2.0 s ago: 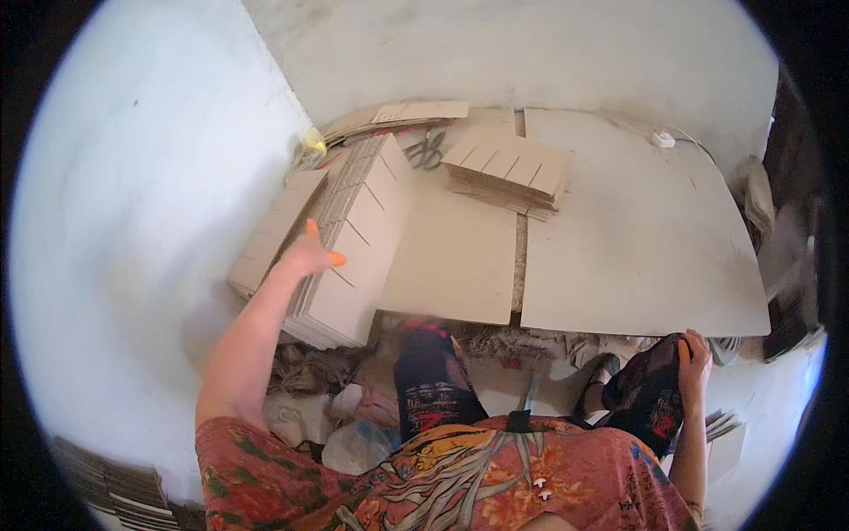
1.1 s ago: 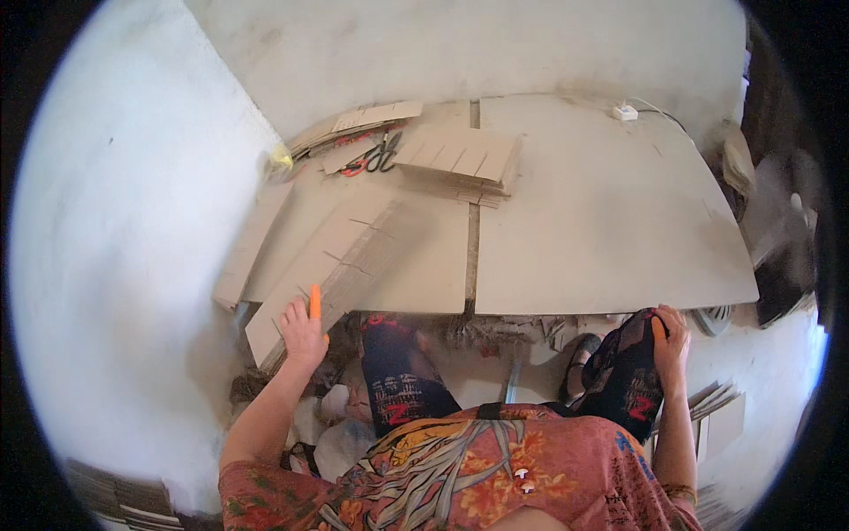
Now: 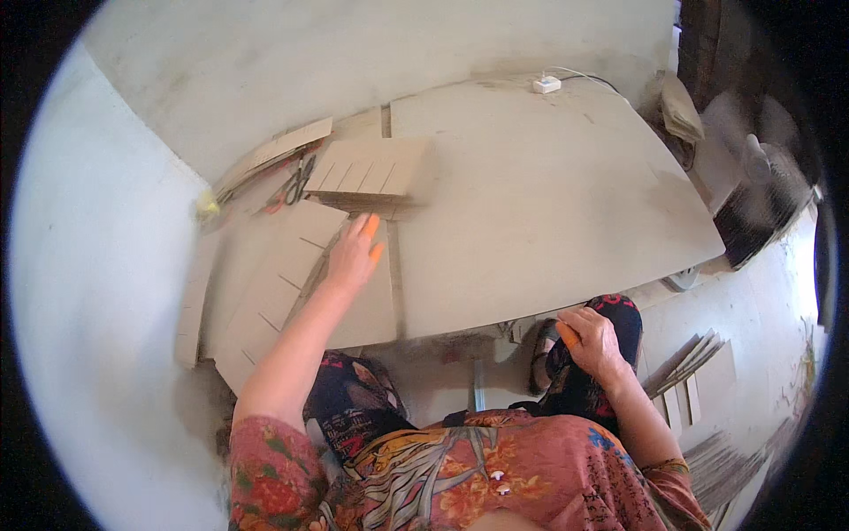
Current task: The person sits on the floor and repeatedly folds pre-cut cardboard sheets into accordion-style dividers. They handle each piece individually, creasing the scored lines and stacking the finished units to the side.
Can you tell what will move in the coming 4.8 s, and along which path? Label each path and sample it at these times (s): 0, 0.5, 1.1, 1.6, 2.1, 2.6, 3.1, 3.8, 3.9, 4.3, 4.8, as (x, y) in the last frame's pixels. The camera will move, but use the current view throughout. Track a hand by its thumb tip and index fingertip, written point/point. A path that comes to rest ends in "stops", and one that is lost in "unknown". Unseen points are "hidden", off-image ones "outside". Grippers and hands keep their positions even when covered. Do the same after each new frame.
short slotted cardboard sheet: (369, 165) (367, 164) (488, 271) (491, 280) (482, 249) (468, 248) (467, 254) (425, 243) (457, 238) (459, 241) (471, 236)
long slotted cardboard strip: hidden hidden (268, 301) (276, 300) (290, 322) (445, 401) (430, 409) (412, 441) (422, 432) (433, 440) (439, 435)
long slotted cardboard strip: hidden hidden hidden hidden hidden hidden (285, 286) (362, 357) (393, 372) (403, 379) (388, 384)
left hand: (379, 246)/(371, 220) (391, 190)/(389, 182) (495, 359)/(506, 329) (321, 281)/(302, 278) (326, 258)/(320, 266) (481, 316)/(484, 309) (342, 265)/(327, 252) (412, 269)/(408, 276) (422, 278)/(420, 285) (444, 294)/(445, 297) (435, 305)/(432, 299)
right hand: (562, 327)/(563, 318) (570, 324)/(570, 315) (567, 298)/(552, 297) (565, 338)/(562, 329) (565, 323)/(564, 322) (544, 297)/(542, 294) (511, 282)/(511, 241) (524, 290)/(514, 265) (537, 284)/(525, 257) (537, 291)/(526, 266) (556, 300)/(549, 268)

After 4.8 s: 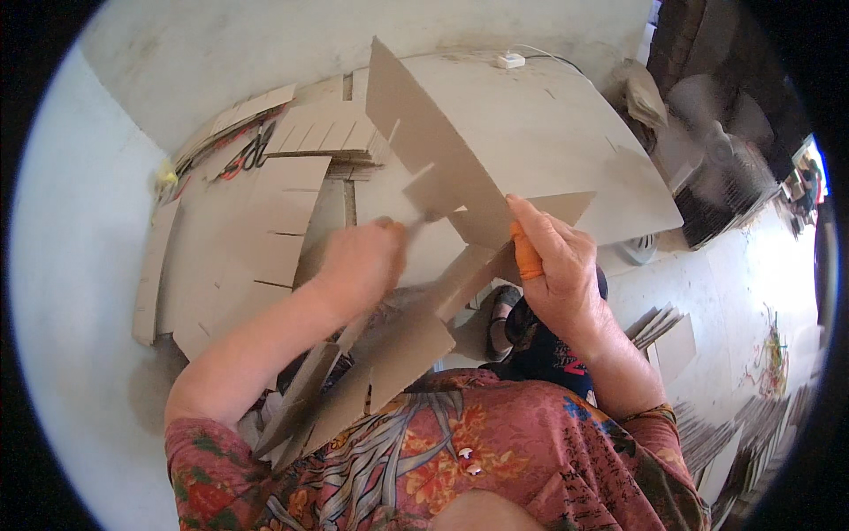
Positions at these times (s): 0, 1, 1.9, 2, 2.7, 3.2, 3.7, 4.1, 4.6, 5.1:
short slotted cardboard sheet: (435, 157) (447, 161) (439, 201) (433, 199) (401, 178) (403, 194) (403, 185) (420, 171) (441, 187) (441, 182)
long slotted cardboard strip: (411, 339) (438, 329) (407, 332) (408, 333) (403, 355) (407, 355) (388, 330) (389, 327) (418, 320) (388, 305)
long slotted cardboard strip: (348, 332) (370, 339) (392, 318) (392, 320) (376, 335) (389, 340) (389, 316) (395, 313) (414, 313) (407, 298)
long slotted cardboard strip: hidden hidden (242, 244) (244, 244) (301, 314) (332, 335) (317, 315) (329, 304) (360, 298) (361, 291)
long slotted cardboard strip: hidden hidden hidden hidden hidden hidden hidden hidden (229, 241) (230, 262)
left hand: (394, 249)/(391, 243) (421, 290)/(432, 258) (366, 209)/(354, 197) (331, 204)/(314, 194) (347, 219)/(347, 223) (378, 229)/(382, 229) (300, 226)/(295, 227) (360, 227)/(359, 224) (411, 216)/(409, 211) (268, 258)/(239, 237)
right hand: (516, 234)/(509, 201) (511, 230)/(502, 199) (481, 214)/(477, 188) (474, 217)/(472, 196) (480, 229)/(484, 221) (483, 226)/(485, 220) (464, 204)/(464, 199) (484, 198)/(482, 192) (492, 201)/(497, 203) (491, 170)/(491, 148)

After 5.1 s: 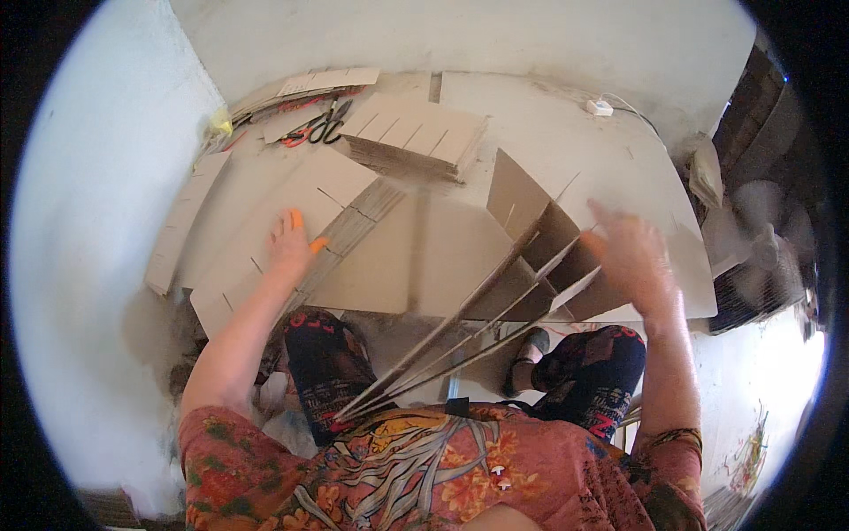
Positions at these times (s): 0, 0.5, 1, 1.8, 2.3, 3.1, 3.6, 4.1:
short slotted cardboard sheet: (537, 226) (536, 224) (565, 188) (591, 196) (603, 178) (706, 262) stops
long slotted cardboard strip: (478, 352) (484, 359) (533, 365) (526, 318) (542, 295) (582, 281) (575, 285) (554, 299)
long slotted cardboard strip: (471, 332) (480, 337) (529, 347) (539, 288) (542, 259) (612, 272) stops
long slotted cardboard strip: (444, 325) (455, 321) (510, 307) (530, 269) (527, 238) (611, 244) stops
long slotted cardboard strip: (279, 236) (287, 230) (382, 270) (511, 263) (506, 221) (570, 223) stops
short slotted cardboard sheet: hidden hidden hidden (429, 122) (422, 123) (657, 132) (645, 172) (635, 183)
left hand: (320, 242)/(294, 211) (306, 218)/(300, 217) (426, 188)/(429, 184) (449, 184)/(438, 163) (438, 157)/(434, 149) (529, 332)/(544, 291) (496, 344)/(513, 305) (410, 270)/(408, 248)
right hand: (592, 231)/(596, 208) (566, 222)/(567, 215) (601, 229)/(601, 220) (600, 192)/(599, 192) (603, 153)/(611, 134) (713, 205)/(708, 194) (682, 237)/(681, 226) (668, 245)/(664, 239)

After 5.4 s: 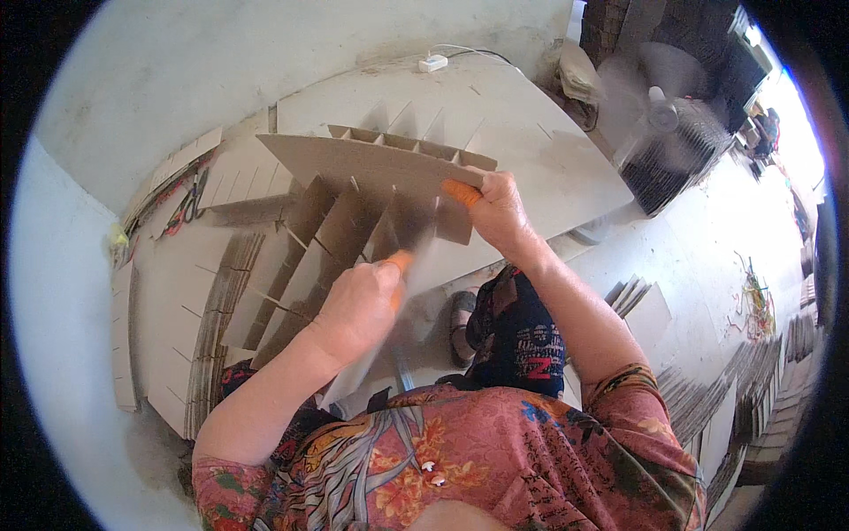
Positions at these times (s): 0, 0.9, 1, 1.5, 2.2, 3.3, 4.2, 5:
long slotted cardboard strip: (391, 312) (414, 325) stops
long slotted cardboard strip: (371, 252) (371, 252) (371, 252) (384, 298) (385, 299) (332, 303) stops
long slotted cardboard strip: (325, 259) (336, 283) (336, 284) (277, 294) stops
long slotted cardboard strip: (292, 252) (292, 252) (292, 252) (292, 252) (292, 252) (333, 255) (304, 236) (304, 236)
short slotted cardboard sheet: (378, 173) (416, 191) (417, 192) (432, 189) (431, 200) (424, 211) (381, 186) (381, 186)
short slotted cardboard sheet: hidden hidden hidden hidden hidden hidden (253, 174) (271, 140)
short slotted cardboard sheet: hidden hidden hidden hidden hidden hidden (253, 169) (268, 137)
left hand: (397, 288)/(403, 258) (392, 232)/(373, 202) (403, 240)/(384, 211) (414, 257)/(403, 255) (415, 261)/(405, 259) (339, 212)/(347, 186) (280, 206)/(274, 185) (250, 180)/(249, 159)
right hand: (449, 189)/(446, 184) (491, 226)/(487, 219) (491, 227)/(488, 220) (502, 238)/(501, 216) (508, 245)/(491, 198) (504, 251)/(476, 203) (447, 328)/(444, 316) (443, 327)/(441, 337)

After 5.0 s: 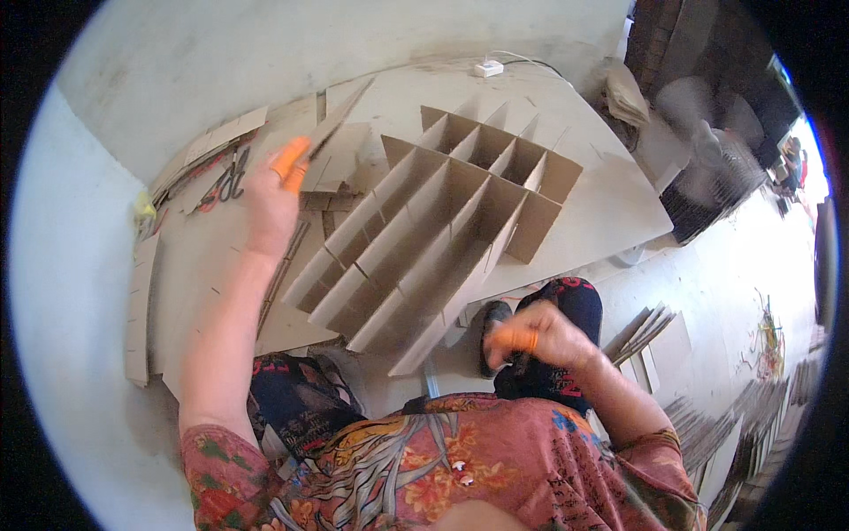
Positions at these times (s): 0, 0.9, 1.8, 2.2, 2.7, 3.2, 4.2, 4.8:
long slotted cardboard strip: (385, 252) (385, 252) (385, 252) (385, 252) (385, 252) (385, 252) (385, 252) (392, 290)
short slotted cardboard sheet: (332, 126) (457, 126) (403, 174) (508, 142) (464, 170) (444, 193) (447, 220) (451, 247)
short slotted cardboard sheet: (329, 123) (385, 187) (328, 278) (228, 281) (255, 299) (268, 305) (258, 310) (258, 310)
left hand: (305, 166)/(305, 143) (265, 328)/(272, 303) (298, 351)/(299, 349) (211, 337)/(218, 324) (234, 332)/(234, 325) (240, 334)/(216, 330) (321, 342)/(303, 319) (364, 321)/(363, 297)
right hand: (496, 339)/(491, 348) (546, 228)/(534, 211) (475, 296)/(471, 266) (627, 222)/(624, 198) (565, 225)/(556, 212) (540, 230)/(537, 229) (535, 268)/(534, 260) (540, 275)/(511, 231)

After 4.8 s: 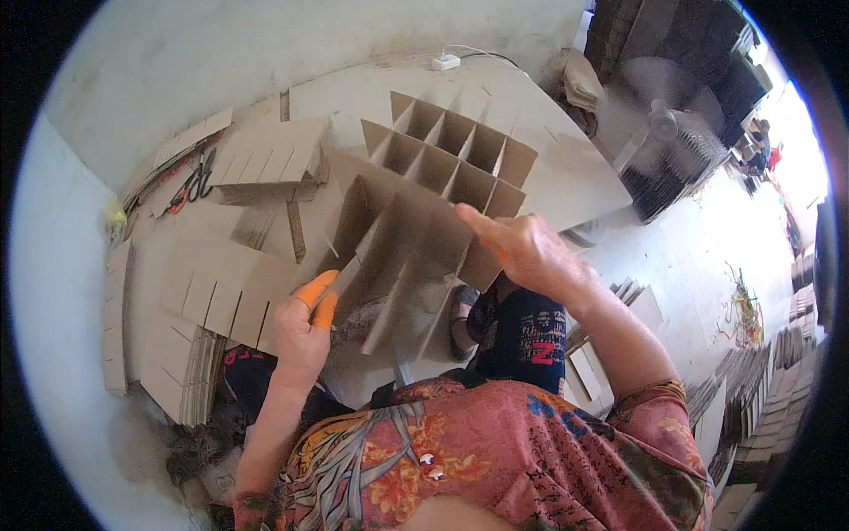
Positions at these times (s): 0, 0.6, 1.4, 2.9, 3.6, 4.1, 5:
long slotted cardboard strip: (358, 265) (377, 218) stops
short slotted cardboard sheet: (411, 219) (430, 180) stops
short slotted cardboard sheet: (232, 292) (236, 291) (195, 273) (440, 146) (456, 148) (455, 148) (435, 182)
left hand: (333, 297)/(331, 274) (237, 320)/(193, 330) (185, 332)/(149, 307) (437, 317)/(434, 299) (378, 295)/(384, 283) (415, 215)/(424, 198) (360, 273)/(365, 261)
right hand: (498, 242)/(467, 201) (494, 204)/(484, 170) (387, 303)/(376, 277) (524, 203)/(522, 191) (529, 192)/(527, 176) (538, 194)/(542, 177) (502, 235)/(503, 221)

